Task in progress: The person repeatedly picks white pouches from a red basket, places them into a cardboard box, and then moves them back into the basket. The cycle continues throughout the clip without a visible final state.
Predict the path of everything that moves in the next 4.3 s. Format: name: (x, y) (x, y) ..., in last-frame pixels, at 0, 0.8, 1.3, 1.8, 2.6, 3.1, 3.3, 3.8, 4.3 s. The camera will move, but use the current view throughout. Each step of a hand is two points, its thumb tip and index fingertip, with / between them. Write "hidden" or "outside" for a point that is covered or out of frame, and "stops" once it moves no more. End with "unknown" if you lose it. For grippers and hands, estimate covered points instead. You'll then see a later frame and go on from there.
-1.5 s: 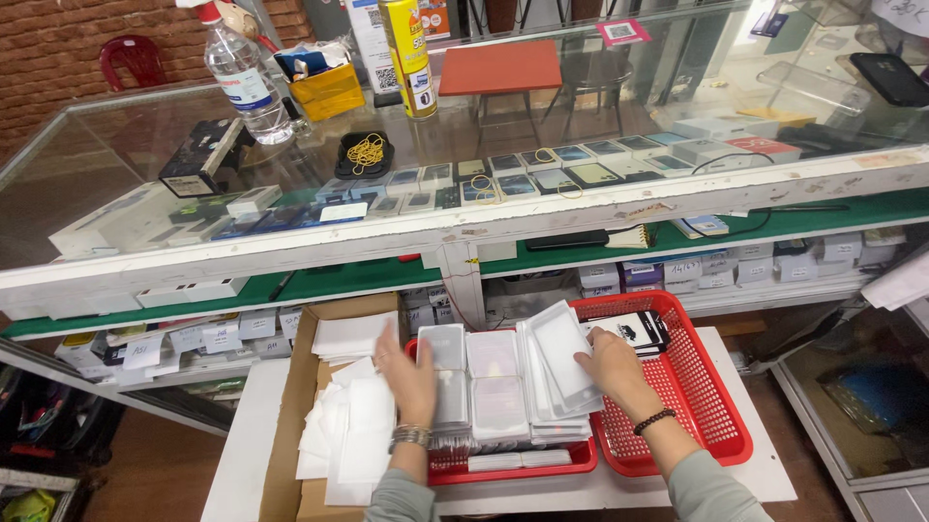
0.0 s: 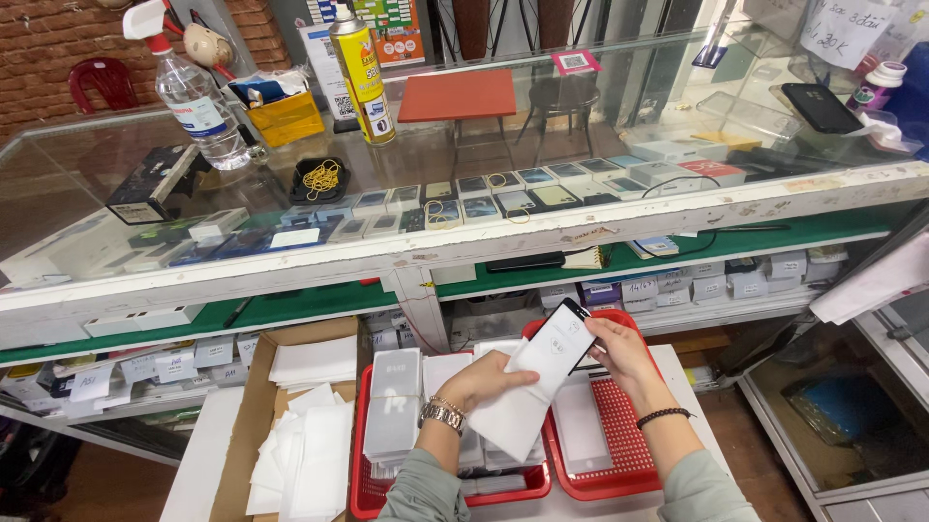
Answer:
white foam pouch: (517, 406) (511, 386) (467, 369) (316, 434) (323, 443) stops
black-framed phone screen glass: (559, 342) (578, 353) (583, 356) (583, 356) (583, 356) (583, 356) (583, 356) hidden hidden
white foam pouch: (581, 425) (581, 425) (585, 410) (520, 372) (505, 372) (514, 406) (489, 388) (447, 387) (361, 392)
black-framed phone screen glass: hidden hidden hidden hidden (508, 318) (560, 336) (599, 333) (576, 355) (601, 350)
white foam pouch: hidden hidden hidden hidden hidden hidden (517, 396) (517, 396) (526, 372)
left hand: (540, 378)/(539, 377) (509, 358)/(505, 351) (463, 345)/(456, 335) (322, 422)/(275, 409) (512, 340)/(521, 342) (537, 372)/(538, 381) (503, 352)/(502, 361) (435, 361)/(435, 355) (348, 374)/(330, 368)
right hand: (587, 306)/(579, 311) (586, 356)/(602, 353) (573, 395)/(580, 380) (524, 354)/(524, 347) (519, 374)/(511, 365) (587, 302)/(581, 304) (638, 315)/(637, 316) (575, 323)/(590, 330) (527, 357)/(554, 341)

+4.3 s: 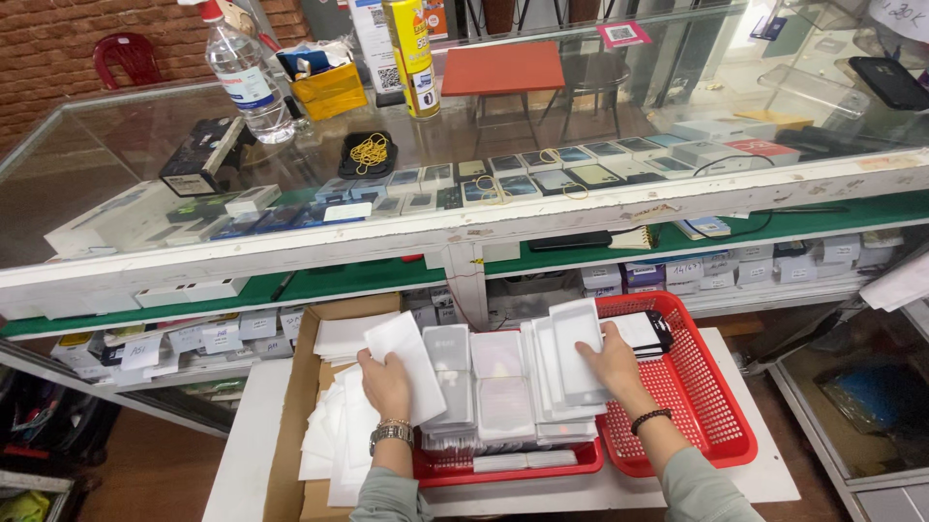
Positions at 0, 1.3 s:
white foam pouch: (406, 367) (377, 419)
white foam pouch: (579, 351) (576, 371)
left hand: (390, 349)/(371, 343) (588, 339)/(585, 340)
right hand: (569, 337)/(595, 322) (586, 310)/(581, 309)

